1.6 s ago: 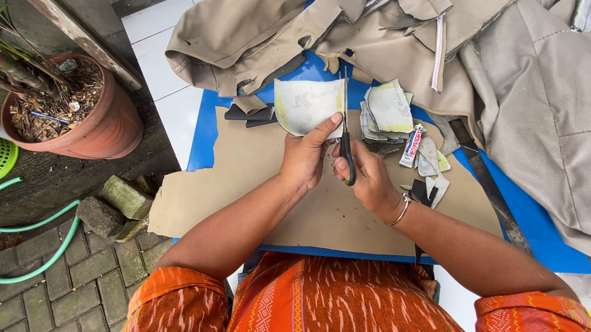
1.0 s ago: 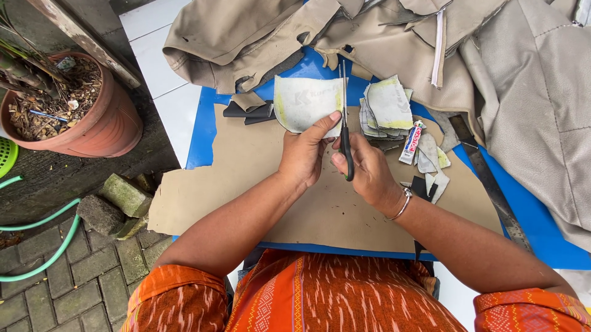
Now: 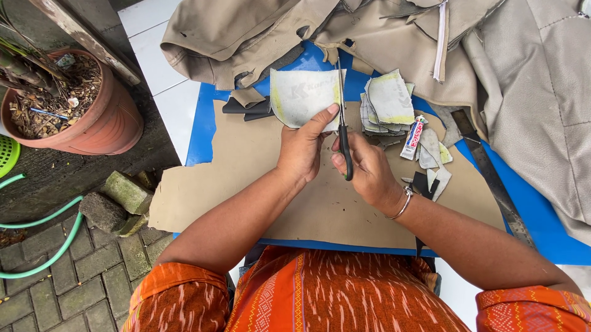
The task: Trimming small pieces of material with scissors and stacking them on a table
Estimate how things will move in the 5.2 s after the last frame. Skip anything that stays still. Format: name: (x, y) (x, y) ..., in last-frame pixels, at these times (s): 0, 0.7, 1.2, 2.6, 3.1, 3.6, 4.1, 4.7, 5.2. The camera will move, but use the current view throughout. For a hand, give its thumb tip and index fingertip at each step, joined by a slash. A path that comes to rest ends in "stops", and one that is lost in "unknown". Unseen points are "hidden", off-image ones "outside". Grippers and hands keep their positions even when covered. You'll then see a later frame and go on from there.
right hand: (334, 154)/(333, 151) (338, 151)/(336, 149) (337, 149)/(336, 146) stops

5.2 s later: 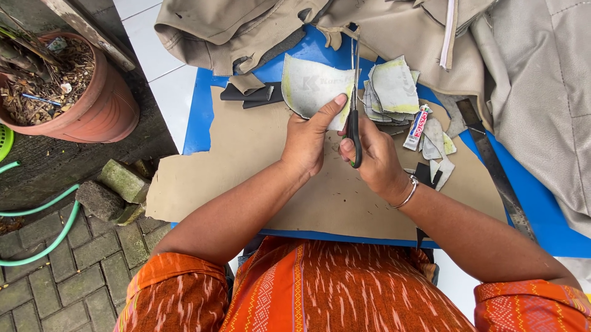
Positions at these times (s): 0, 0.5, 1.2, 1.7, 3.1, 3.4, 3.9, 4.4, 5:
left hand: (350, 93)/(336, 96) (351, 94)/(337, 92) (352, 94)/(336, 91) (353, 94)/(337, 94) (357, 98)/(336, 89) (356, 98)/(335, 88) (347, 93)/(327, 84) (350, 99)/(331, 87) (353, 99)/(332, 87)

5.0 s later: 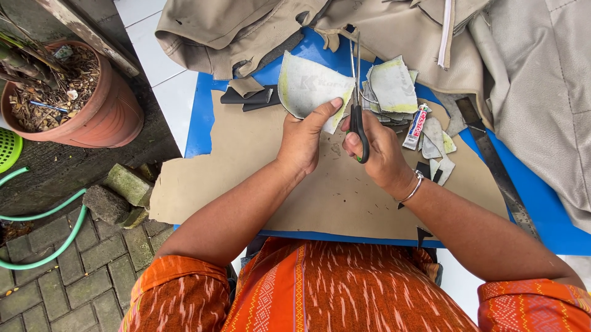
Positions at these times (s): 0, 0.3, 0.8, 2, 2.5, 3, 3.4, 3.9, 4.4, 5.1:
black-handled scissors: (356, 102) (357, 102) (356, 101) (379, 85) (355, 102) (335, 144) stops
pale square piece with printed logo and yellow edges: (314, 89) (316, 89) (312, 88) (324, 66) (295, 76) (306, 78) (287, 77) (313, 104) stops
pale irregular piece with yellow edges: (392, 86) (392, 86) (392, 86) (392, 86) (392, 86) (392, 86) (392, 86) (390, 78) (350, 86) (311, 64)
left hand: (351, 100)/(330, 89) (350, 100)/(331, 89) (347, 98)/(327, 87) (315, 87)/(304, 70) (277, 67)/(279, 61) (284, 67)/(301, 52) (286, 76)/(278, 58) (333, 104)/(333, 70) (328, 100)/(334, 87) (310, 83)/(271, 45)
right hand: (347, 132)/(343, 130) (348, 131)/(344, 130) (346, 131)/(343, 125) (353, 120)/(362, 100) (347, 131)/(361, 115) (347, 176)/(367, 145) (358, 140)/(384, 148) (394, 103)/(394, 99) (350, 115)/(345, 116) (353, 184)/(356, 139)

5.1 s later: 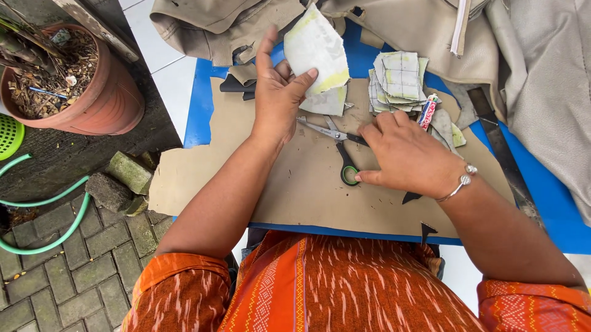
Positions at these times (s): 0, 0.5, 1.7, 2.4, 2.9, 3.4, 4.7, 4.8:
black-handled scissors: (341, 137) (341, 138) (345, 143) (363, 148) (377, 94) (345, 105) stops
pale irregular piece with yellow edges: (316, 52) (307, 49) (305, 46) (302, 45) (294, 40) (306, 45) (314, 51) (316, 52)
left hand: (315, 72)/(274, 30) (315, 73)/(303, 43) (320, 77)/(306, 47) (319, 74)/(304, 45) (312, 69)/(296, 40) (326, 77)/(314, 48) (332, 82)/(322, 52) (333, 85)/(322, 54)
right hand: (357, 179)/(362, 132) (373, 168)/(364, 135) (377, 160)/(372, 147) (395, 165)/(379, 156) (382, 130)/(370, 119) (338, 139)/(342, 133) (341, 137)/(343, 133) (342, 136)/(344, 130)

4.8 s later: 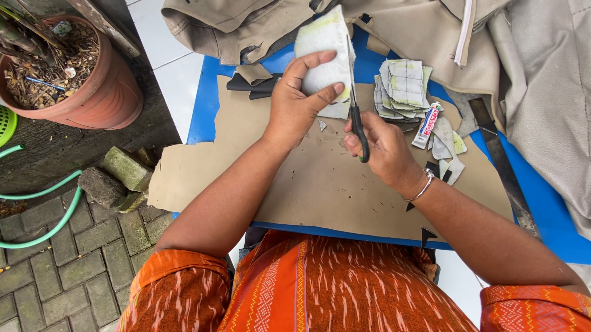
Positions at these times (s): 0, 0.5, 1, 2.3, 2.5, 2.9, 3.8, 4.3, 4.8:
black-handled scissors: (354, 104) (357, 103) (359, 102) (360, 102) (362, 101) (364, 100) (366, 100) (367, 98) (361, 102)
pale irregular piece with yellow edges: (325, 53) (329, 57) (332, 58) (332, 62) (334, 65) (337, 66) (340, 70) (340, 71) (335, 76)
left hand: (340, 86)/(331, 55) (344, 91)/(340, 68) (345, 93)/(343, 64) (352, 96)/(346, 68) (354, 99)/(349, 70) (356, 102)/(352, 72) (360, 105)/(358, 77) (358, 109)/(359, 79) (348, 90)/(347, 69)
right hand: (347, 138)/(348, 132) (349, 136)/(350, 131) (349, 135)/(352, 130) (352, 133)/(352, 129) (352, 132)/(352, 128) (354, 130)/(353, 128) (356, 129)/(356, 125) (356, 129)/(358, 127) (348, 136)/(353, 122)

